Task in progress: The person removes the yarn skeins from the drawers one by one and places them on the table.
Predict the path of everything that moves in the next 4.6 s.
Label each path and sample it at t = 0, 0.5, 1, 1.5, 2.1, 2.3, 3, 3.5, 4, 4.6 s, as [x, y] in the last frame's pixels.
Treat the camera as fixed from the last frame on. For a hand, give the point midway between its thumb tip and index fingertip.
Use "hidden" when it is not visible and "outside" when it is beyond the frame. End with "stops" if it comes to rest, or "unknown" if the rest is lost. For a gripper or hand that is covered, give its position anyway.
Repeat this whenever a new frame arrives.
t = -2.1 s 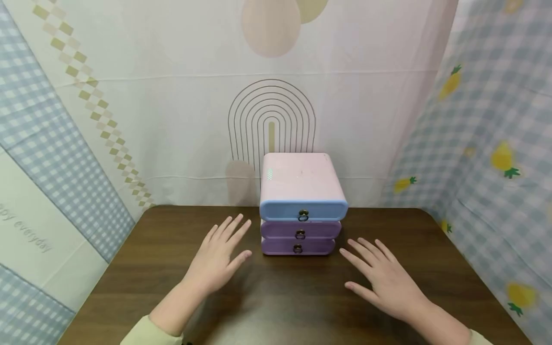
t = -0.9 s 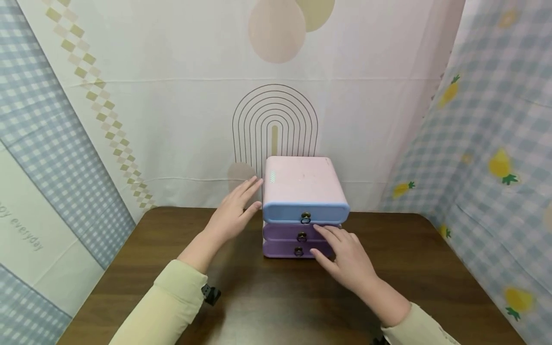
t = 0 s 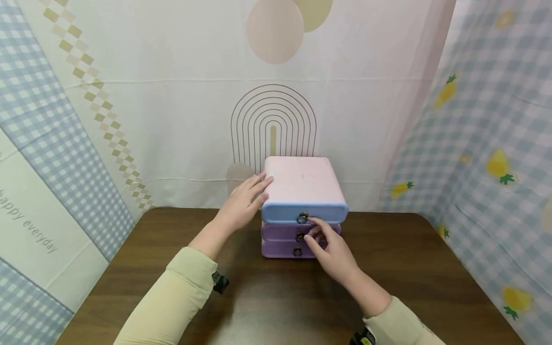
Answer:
blue plastic drawer: [304, 214] [304, 214] [305, 212] [305, 213] [305, 216] [305, 219] [308, 231] [310, 236] [311, 238] [309, 241]
right hand: [307, 228] [303, 226] [303, 224] [303, 224] [305, 226] [306, 230] [309, 249] [312, 262] [312, 270] [312, 280]

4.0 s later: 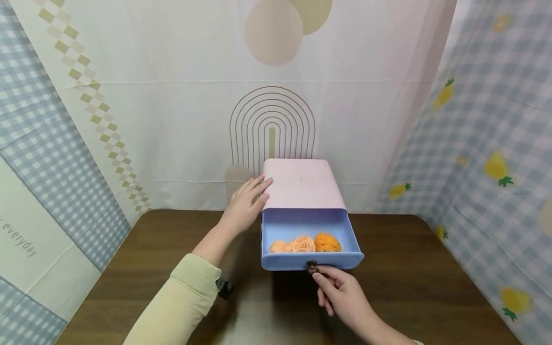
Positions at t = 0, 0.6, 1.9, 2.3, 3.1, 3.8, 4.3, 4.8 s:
orange yarn ball: [327, 243] [327, 243] [327, 243] [327, 243] [333, 250] [331, 249] [334, 246] [345, 226]
right hand: [311, 274] [311, 283] [351, 244] [341, 238] [325, 249] [328, 251] [329, 248] [341, 227]

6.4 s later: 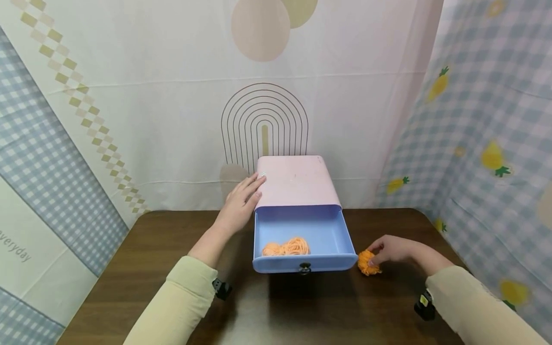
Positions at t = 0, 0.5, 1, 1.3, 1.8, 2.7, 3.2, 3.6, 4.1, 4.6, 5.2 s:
right hand: [370, 260] [370, 256] [374, 247] [378, 238] [372, 227] [328, 222] [307, 232] [293, 246] [295, 252] [298, 253] [303, 240]

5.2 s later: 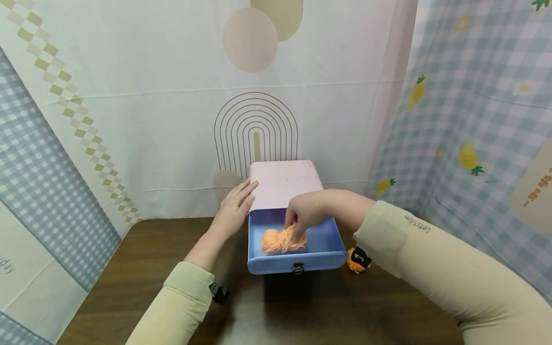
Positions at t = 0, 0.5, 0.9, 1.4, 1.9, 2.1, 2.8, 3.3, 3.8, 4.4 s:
peach yarn skein: [284, 241] [302, 219] [345, 212] [378, 236] [386, 256] stops
right hand: [295, 240] [315, 222] [354, 217] [385, 240] [396, 258] [396, 258] [392, 253] [386, 246] [377, 251] [358, 273]

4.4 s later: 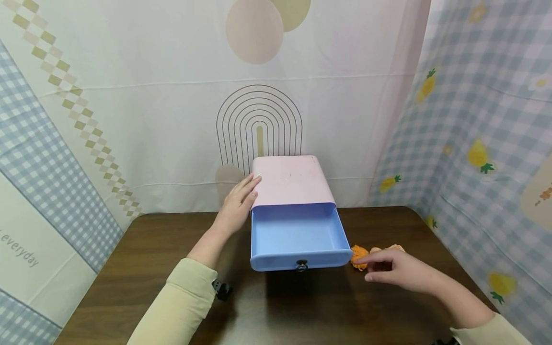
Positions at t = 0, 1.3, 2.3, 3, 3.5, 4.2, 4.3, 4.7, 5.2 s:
blue plastic drawer: [298, 240] [298, 240] [298, 239] [296, 232] [295, 220] [293, 212] stops
right hand: [362, 271] [314, 277] [302, 272] [297, 258] [296, 231] [293, 223] [294, 225] [297, 236] [300, 242]

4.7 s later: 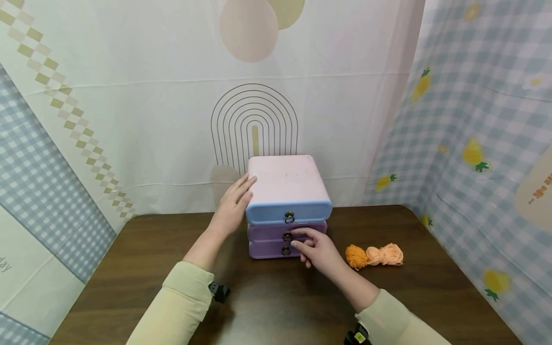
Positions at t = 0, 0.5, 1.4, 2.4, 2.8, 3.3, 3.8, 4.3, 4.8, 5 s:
purple plastic drawer: [287, 232] [287, 232] [287, 232] [288, 236] [289, 244] [291, 251] [292, 255] stops
right hand: [292, 236] [296, 242] [288, 242] [289, 247] [290, 259] [295, 275] [297, 281] [298, 283] [300, 285] [300, 287]

